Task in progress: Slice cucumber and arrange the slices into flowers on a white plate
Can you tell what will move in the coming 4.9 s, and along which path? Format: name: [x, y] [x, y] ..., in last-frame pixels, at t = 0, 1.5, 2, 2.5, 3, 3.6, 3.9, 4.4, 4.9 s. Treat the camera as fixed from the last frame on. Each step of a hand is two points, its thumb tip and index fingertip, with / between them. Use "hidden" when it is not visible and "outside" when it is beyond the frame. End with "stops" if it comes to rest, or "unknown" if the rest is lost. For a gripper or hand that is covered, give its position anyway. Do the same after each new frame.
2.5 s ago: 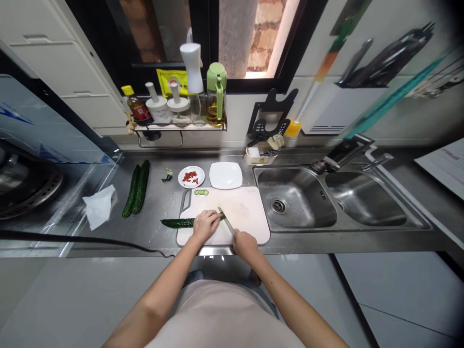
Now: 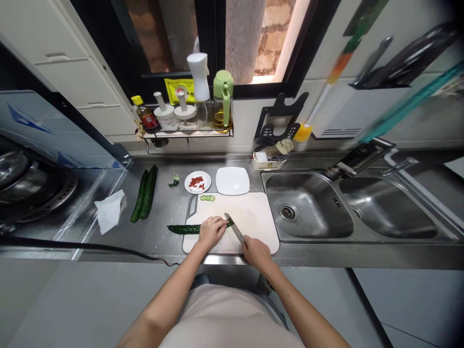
kitchen knife with black handle: [239, 233] [246, 236] [249, 235] [247, 235] [247, 235] [247, 233] [247, 231] [247, 223] [237, 226]
thin cucumber slice: hidden [233, 223] [218, 207] [215, 200] stops
left hand: [226, 225]/[228, 222] [234, 222]/[233, 221] [217, 206]/[216, 205] [213, 199]/[213, 198] [213, 198]/[214, 198] [213, 200]/[214, 198] [214, 210]/[215, 208] [224, 224]/[226, 223] [225, 228]/[228, 224]
right hand: [245, 242]/[244, 243] [250, 241]/[250, 231] [259, 245]/[256, 235] [258, 245]/[254, 237] [256, 242]/[255, 236] [254, 238]/[254, 235] [254, 237]/[253, 232] [249, 232]/[248, 234] [242, 234]/[242, 235]

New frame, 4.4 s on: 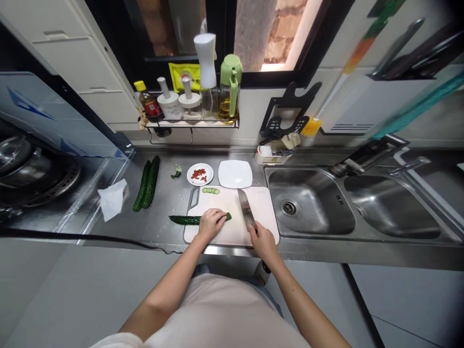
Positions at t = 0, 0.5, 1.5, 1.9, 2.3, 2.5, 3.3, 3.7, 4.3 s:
kitchen knife with black handle: [249, 217] [239, 219] [237, 222] [242, 231] [238, 226] [235, 221] [239, 228] [234, 220] [237, 228]
right hand: [250, 225]/[249, 227] [244, 227]/[243, 228] [244, 231]/[242, 230] [248, 241]/[247, 241] [245, 235]/[243, 235] [241, 230]/[240, 229] [245, 238]/[243, 238] [239, 229]/[238, 229] [244, 238]/[242, 237]

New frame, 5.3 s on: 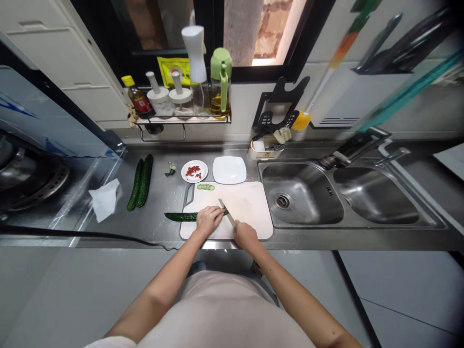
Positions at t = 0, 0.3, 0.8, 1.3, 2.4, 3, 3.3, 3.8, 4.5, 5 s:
kitchen knife with black handle: [231, 219] [235, 226] [227, 212] [225, 209] [237, 229] [240, 233] [242, 228] [242, 224] [243, 225] [246, 222]
thin cucumber slice: hidden hidden hidden hidden [227, 212] [227, 212] [230, 212] [235, 211] [231, 213] [215, 194]
left hand: [223, 213]/[225, 211] [223, 213]/[225, 211] [223, 213]/[225, 211] [223, 213]/[225, 211] [222, 213]/[225, 210] [222, 213]/[224, 211] [222, 212]/[223, 209] [219, 208]/[219, 204] [233, 212]/[234, 210] [213, 194]/[213, 192]
right hand: [237, 228]/[236, 228] [242, 235]/[240, 236] [233, 220]/[231, 219] [230, 215]/[228, 214] [244, 240]/[243, 240] [246, 244]/[246, 245] [247, 238]/[248, 238] [247, 234]/[249, 226] [247, 234]/[247, 223] [251, 231]/[253, 224]

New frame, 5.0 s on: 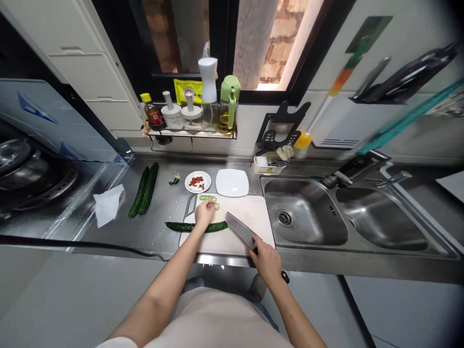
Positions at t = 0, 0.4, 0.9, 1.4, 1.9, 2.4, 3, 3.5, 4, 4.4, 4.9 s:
kitchen knife with black handle: [246, 237] [247, 236] [246, 235] [247, 235] [249, 232] [237, 230] [234, 229] [232, 228] [232, 229] [235, 238] [231, 229]
left hand: [214, 206]/[215, 204] [214, 200]/[214, 198] [213, 199]/[215, 197] [212, 201]/[217, 200] [219, 215]/[221, 212] [223, 226]/[226, 224] stops
right hand: [252, 247]/[254, 239] [252, 248]/[254, 240] [253, 247]/[254, 239] [252, 246]/[254, 239] [254, 242]/[253, 241] [242, 237]/[241, 240] [239, 238]/[238, 240] [236, 237]/[236, 238] [237, 239]/[235, 240] [242, 248]/[240, 249] [235, 238]/[234, 239]

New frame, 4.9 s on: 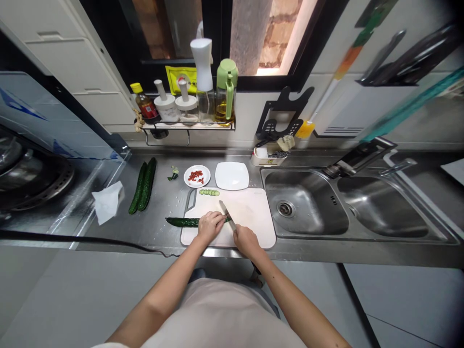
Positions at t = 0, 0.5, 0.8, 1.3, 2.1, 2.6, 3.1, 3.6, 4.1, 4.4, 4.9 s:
kitchen knife with black handle: [232, 222] [234, 229] [231, 223] [232, 225] [229, 219] [235, 232] [231, 223] [231, 224] [238, 238] [241, 242] [246, 243]
right hand: [237, 231]/[235, 232] [240, 238]/[238, 239] [237, 232]/[235, 233] [237, 234]/[236, 235] [234, 228]/[232, 227] [241, 243]/[239, 243] [236, 232]/[234, 232] [236, 232]/[234, 233] [245, 250]/[244, 251] [247, 255]/[246, 256] [253, 255]/[251, 256]

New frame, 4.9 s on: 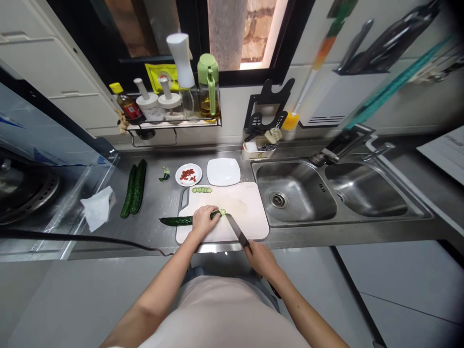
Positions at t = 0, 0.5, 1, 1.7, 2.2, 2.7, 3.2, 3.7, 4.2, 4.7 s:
kitchen knife with black handle: [241, 236] [245, 233] [246, 230] [245, 229] [246, 229] [236, 224] [230, 221] [230, 223] [232, 227] [228, 221]
thin cucumber slice: [223, 212] [223, 213] [220, 201] [171, 182] [165, 170] stops
left hand: [219, 214]/[219, 209] [223, 212]/[223, 211] [218, 199]/[217, 198] [172, 182]/[169, 181] [170, 183]/[167, 179] [212, 213]/[214, 211] [217, 216]/[220, 213] stops
right hand: [248, 246]/[246, 248] [249, 242]/[249, 244] [251, 240]/[250, 243] [249, 237]/[249, 241] [250, 238]/[250, 241] [241, 231]/[240, 235] [235, 230]/[235, 233] [236, 231]/[235, 234] [238, 237]/[238, 239] [234, 231]/[233, 232]

